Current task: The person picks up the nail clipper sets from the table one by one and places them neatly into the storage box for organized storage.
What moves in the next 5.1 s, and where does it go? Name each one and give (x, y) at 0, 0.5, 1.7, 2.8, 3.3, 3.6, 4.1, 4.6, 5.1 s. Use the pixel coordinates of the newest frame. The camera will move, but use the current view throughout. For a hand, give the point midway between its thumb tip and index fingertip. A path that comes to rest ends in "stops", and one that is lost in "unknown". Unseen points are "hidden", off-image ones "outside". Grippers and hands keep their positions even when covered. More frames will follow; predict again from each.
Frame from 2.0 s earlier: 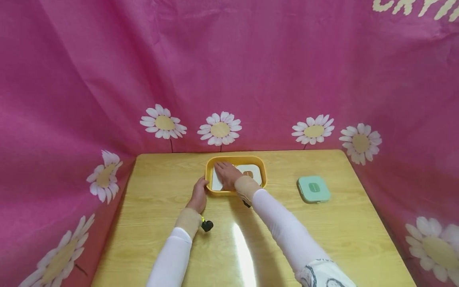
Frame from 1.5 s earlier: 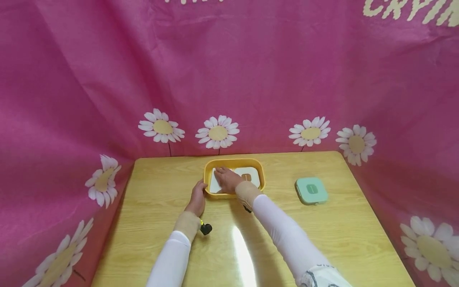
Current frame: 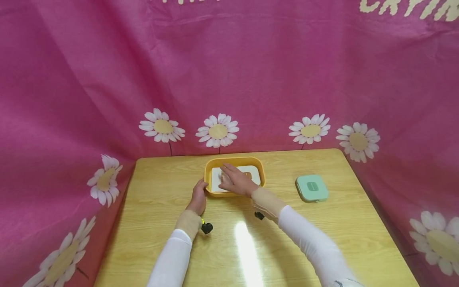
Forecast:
mint green nail clipper case: (312, 187) (312, 187) (310, 185) (309, 186) (309, 186) (309, 187) (311, 186) (305, 183) (298, 180)
right hand: (223, 174) (252, 169) (300, 182) (300, 183) (302, 185) (302, 184) (303, 182) (297, 180) (292, 177)

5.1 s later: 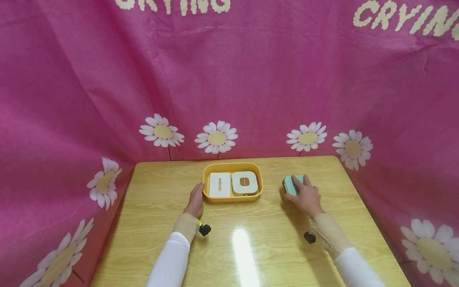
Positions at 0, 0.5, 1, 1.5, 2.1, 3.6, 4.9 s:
mint green nail clipper case: (296, 186) (286, 182) (278, 180) (268, 177) (255, 176) (243, 177) (244, 178)
right hand: (289, 183) (281, 180) (272, 179) (262, 176) (250, 175) (237, 174) (237, 176)

